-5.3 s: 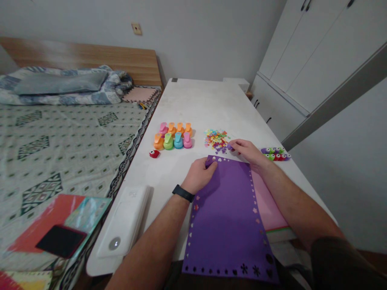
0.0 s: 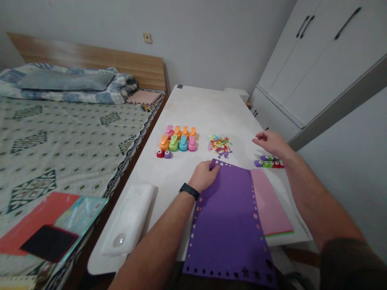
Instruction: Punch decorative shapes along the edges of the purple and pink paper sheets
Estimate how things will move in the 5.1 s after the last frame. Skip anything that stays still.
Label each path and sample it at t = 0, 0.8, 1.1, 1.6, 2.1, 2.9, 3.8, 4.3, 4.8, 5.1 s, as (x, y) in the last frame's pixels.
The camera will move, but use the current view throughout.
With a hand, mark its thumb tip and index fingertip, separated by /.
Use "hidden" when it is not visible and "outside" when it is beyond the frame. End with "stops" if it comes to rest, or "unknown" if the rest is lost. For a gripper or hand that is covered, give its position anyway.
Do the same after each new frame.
small purple craft punch: (264, 158) (262, 150) (244, 154) (239, 159) (239, 160) (238, 161) (238, 164) stops
right hand: (253, 141)/(255, 138) (262, 152)/(262, 151) (243, 156)/(244, 154) (238, 164)/(233, 156) (239, 166)/(234, 157) (238, 167)/(235, 159) (238, 170)/(233, 162) (237, 170)/(233, 164) stops

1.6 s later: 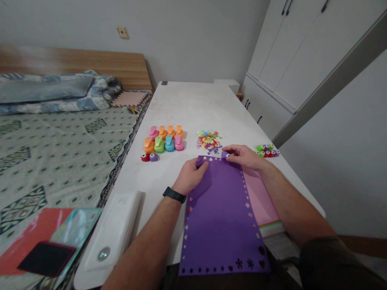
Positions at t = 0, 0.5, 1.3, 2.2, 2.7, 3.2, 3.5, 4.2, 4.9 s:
right hand: (226, 159)/(221, 151) (227, 161)/(222, 152) (226, 162)/(223, 154) (226, 166)/(221, 157) (225, 166)/(221, 160) (224, 166)/(221, 161) (223, 166)/(221, 161) (222, 166)/(221, 161) (227, 148)/(223, 149)

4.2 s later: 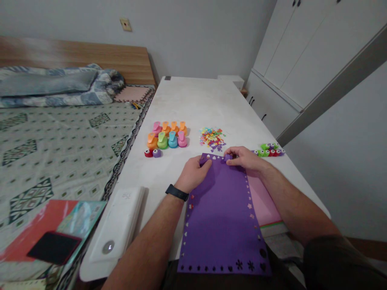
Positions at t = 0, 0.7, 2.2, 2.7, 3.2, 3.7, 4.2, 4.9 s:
purple paper sheet: (221, 209) (222, 209) hidden hidden (221, 219) (220, 212) (222, 212) (223, 209)
small purple craft punch: (227, 158) (230, 147) hidden (162, 153) stops
small green craft punch: (264, 147) (264, 147) (264, 147) (264, 147) (264, 147) (264, 147) (262, 145) (235, 149)
right hand: (226, 164)/(225, 159) (232, 146)/(227, 147) (163, 154)/(165, 148) (161, 157)/(163, 152) (166, 148)/(172, 142) (261, 140)/(260, 134) (266, 145)/(265, 144) (236, 155)/(233, 145)

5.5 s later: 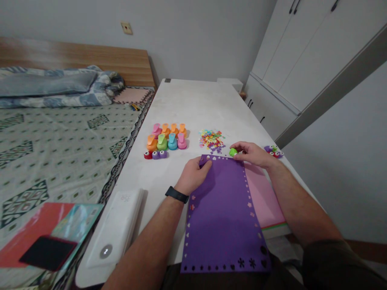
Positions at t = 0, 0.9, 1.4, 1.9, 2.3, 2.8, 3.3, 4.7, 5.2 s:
small green craft punch: (233, 151) (231, 154) (231, 157) stops
right hand: (234, 159)/(230, 150) (234, 160)/(229, 152) (233, 164)/(228, 156) (233, 165)/(227, 157) (233, 166)/(228, 159) stops

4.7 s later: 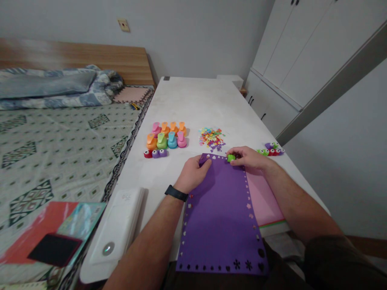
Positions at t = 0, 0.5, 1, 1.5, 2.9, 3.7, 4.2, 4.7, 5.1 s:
purple paper sheet: (221, 209) (221, 210) (221, 210) (220, 210) (220, 211) (220, 220) (220, 220) (221, 219) (220, 213)
small green craft punch: (231, 158) (231, 158) (231, 157) (230, 156) (221, 142) (190, 150) (170, 155) stops
left hand: (211, 161)/(209, 167) (211, 161)/(210, 167) (211, 161)/(210, 166) (211, 160)/(207, 167) (208, 160)/(206, 166) (208, 163)/(209, 153) unknown
right hand: (231, 165)/(227, 159) (230, 165)/(227, 159) (229, 164)/(227, 159) (229, 163)/(226, 158) (220, 138)/(220, 141) (171, 154)/(173, 150) (173, 156)/(171, 153) (165, 150)/(172, 145) (201, 145)/(202, 140)

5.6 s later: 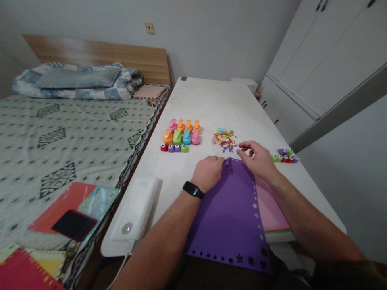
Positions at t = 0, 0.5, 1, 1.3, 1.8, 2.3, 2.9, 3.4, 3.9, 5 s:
purple paper sheet: (231, 211) (231, 211) (230, 210) (230, 208) (228, 209) (229, 207) (230, 205) (230, 204) stops
small purple craft punch: (281, 151) (281, 151) (281, 151) (281, 151) (282, 150) (269, 141) (250, 152) (249, 153) (250, 150) (248, 153)
left hand: (222, 164)/(223, 164) (222, 165)/(224, 164) (223, 162)/(223, 163) (222, 160)/(222, 163) (221, 158)/(218, 165) stops
right hand: (239, 151)/(239, 146) (237, 153)/(237, 148) (251, 145)/(252, 140) (277, 136)/(280, 133) (284, 152)/(284, 149) (269, 144)/(270, 142) (249, 159)/(244, 150) stops

